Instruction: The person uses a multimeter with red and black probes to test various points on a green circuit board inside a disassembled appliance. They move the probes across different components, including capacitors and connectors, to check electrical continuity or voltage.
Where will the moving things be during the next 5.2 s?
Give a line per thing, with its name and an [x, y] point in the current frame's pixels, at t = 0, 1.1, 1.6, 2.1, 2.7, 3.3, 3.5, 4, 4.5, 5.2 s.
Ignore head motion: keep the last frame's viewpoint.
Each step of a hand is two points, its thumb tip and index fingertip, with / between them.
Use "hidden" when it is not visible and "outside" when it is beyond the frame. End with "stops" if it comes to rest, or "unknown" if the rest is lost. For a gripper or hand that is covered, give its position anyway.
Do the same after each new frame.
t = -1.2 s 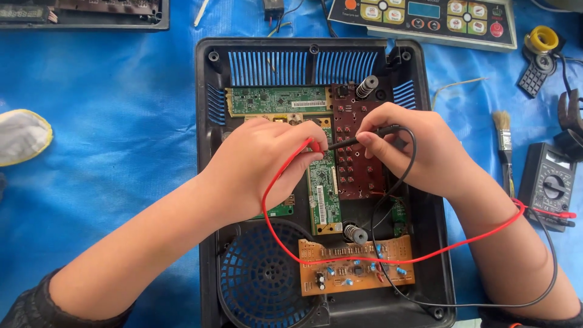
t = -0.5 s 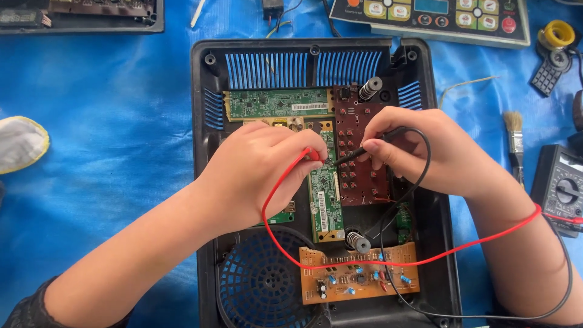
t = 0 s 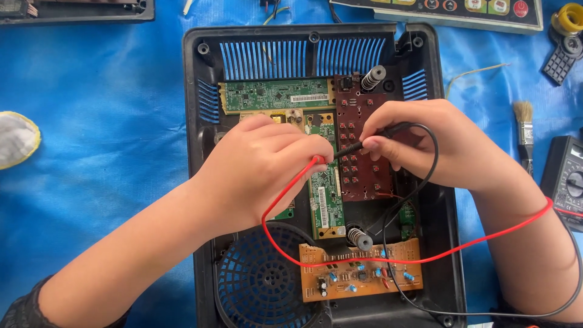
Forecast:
red multimeter probe: [320, 160] [322, 172] [323, 173] [324, 177] [323, 174] [321, 168] [322, 171] stops
black multimeter probe: [364, 143] [367, 173] [366, 190] [363, 190] [359, 164] stops
left hand: [317, 157]/[320, 162] [326, 171]/[321, 176] [325, 177]/[324, 177] [315, 176]/[324, 180] [308, 174]/[323, 176] [317, 174]/[323, 176] [314, 175]/[319, 181] [310, 180]/[320, 180] [314, 178]/[320, 179] [321, 177]/[318, 177]
right hand: [366, 145]/[366, 144] [361, 170]/[368, 170] [363, 200]/[362, 192] [362, 201]/[360, 192] [360, 166]/[361, 163] [360, 169]/[354, 160] [360, 171]/[355, 164] [359, 177]/[349, 170] [361, 171]/[354, 167] [360, 171]/[356, 166]

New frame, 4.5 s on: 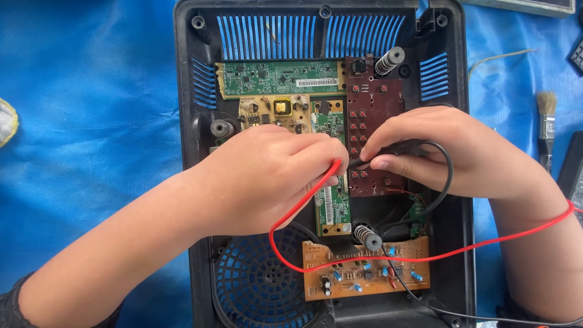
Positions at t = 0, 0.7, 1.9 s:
black multimeter probe: [370, 159] [371, 160] [385, 258]
right hand: [375, 166]/[366, 161] [374, 166]/[369, 159] [391, 272]/[384, 273]

